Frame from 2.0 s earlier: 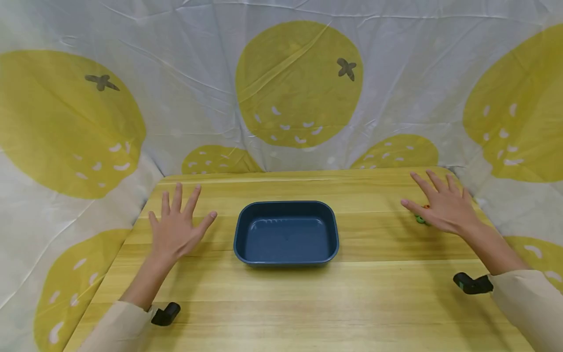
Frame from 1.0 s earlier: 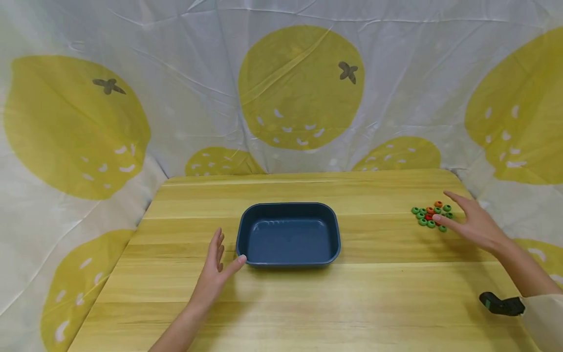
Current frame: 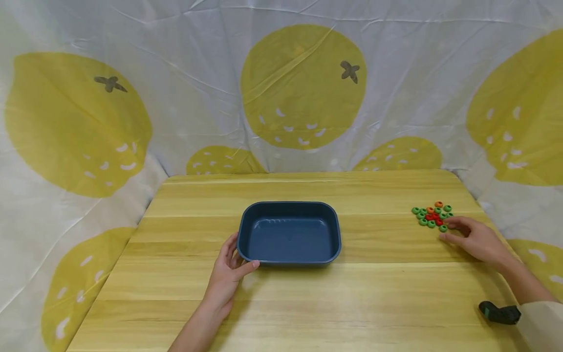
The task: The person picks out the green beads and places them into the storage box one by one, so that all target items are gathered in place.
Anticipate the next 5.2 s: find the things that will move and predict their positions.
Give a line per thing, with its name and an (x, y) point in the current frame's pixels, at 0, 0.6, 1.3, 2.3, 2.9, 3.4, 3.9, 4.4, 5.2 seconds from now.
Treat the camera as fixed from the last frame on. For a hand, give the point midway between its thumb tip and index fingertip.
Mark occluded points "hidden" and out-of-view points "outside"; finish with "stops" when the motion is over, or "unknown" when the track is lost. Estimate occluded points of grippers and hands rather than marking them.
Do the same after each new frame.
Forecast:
green bead: (443, 229) (444, 228) (444, 223) (402, 206) (381, 201) (355, 197) (330, 193) (308, 193) (272, 203)
right hand: (437, 229) (437, 229) (437, 225) (395, 208) (375, 203) (349, 200) (323, 197) (301, 197) (265, 206)

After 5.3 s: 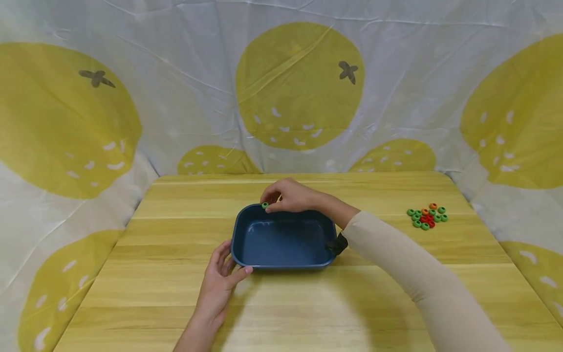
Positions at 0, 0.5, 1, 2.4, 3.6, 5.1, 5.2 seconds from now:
green bead: (265, 205) (261, 223) stops
right hand: (258, 208) (254, 210) (265, 206) (310, 200) (372, 188) (440, 210) (440, 213)

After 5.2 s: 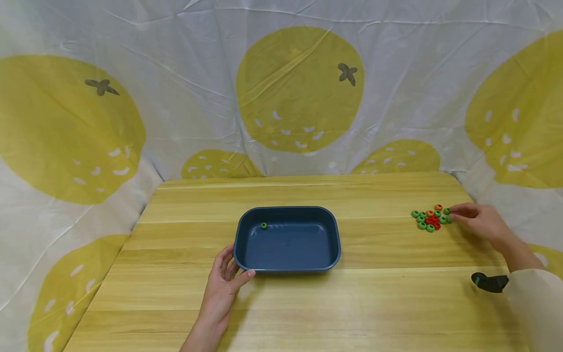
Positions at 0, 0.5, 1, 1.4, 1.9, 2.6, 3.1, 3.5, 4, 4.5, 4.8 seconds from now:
green bead: (449, 219) (450, 219) (449, 219) (449, 209) (424, 201) (393, 197) (372, 196) (351, 196) (325, 197) (305, 199) (293, 201)
right hand: (445, 213) (444, 219) (442, 219) (440, 210) (417, 201) (385, 199) (364, 198) (344, 198) (318, 200) (297, 203) (285, 204)

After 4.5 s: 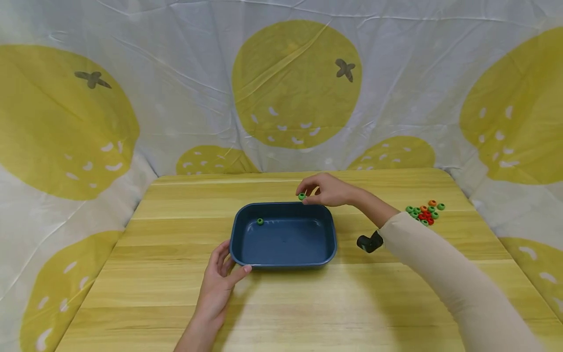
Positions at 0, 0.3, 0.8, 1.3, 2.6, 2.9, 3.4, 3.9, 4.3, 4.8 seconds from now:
green bead: (302, 197) (289, 198) (270, 204) (260, 209) (264, 232) stops
right hand: (294, 200) (281, 201) (263, 207) (252, 210) (292, 199) (309, 194) (339, 187) (374, 179) (396, 178) (422, 185)

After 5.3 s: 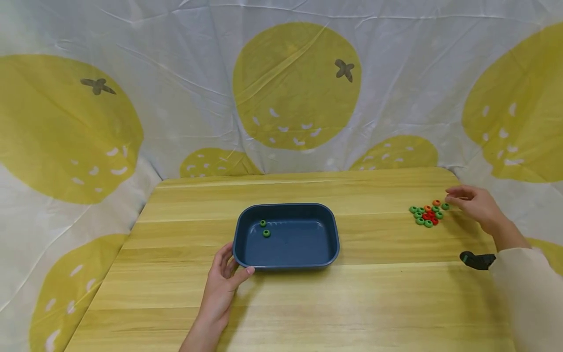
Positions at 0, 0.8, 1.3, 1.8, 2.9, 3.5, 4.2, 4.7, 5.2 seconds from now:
green bead: (445, 206) (445, 206) (450, 204) (442, 197) (401, 190) (369, 189) (335, 194) (315, 199) (293, 201)
right hand: (442, 196) (439, 206) (442, 205) (435, 198) (394, 192) (362, 192) (329, 197) (307, 202) (287, 204)

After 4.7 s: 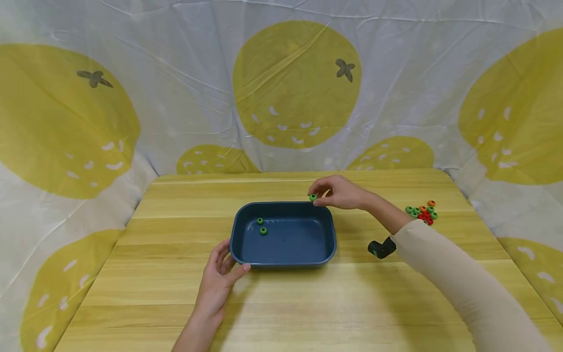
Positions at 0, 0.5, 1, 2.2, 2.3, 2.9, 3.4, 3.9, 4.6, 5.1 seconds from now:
green bead: (313, 198) (292, 199) (270, 203) (315, 226) stops
right hand: (305, 201) (285, 202) (263, 206) (281, 200) (284, 200) (312, 197) (331, 196) (351, 191) (386, 185) (413, 194)

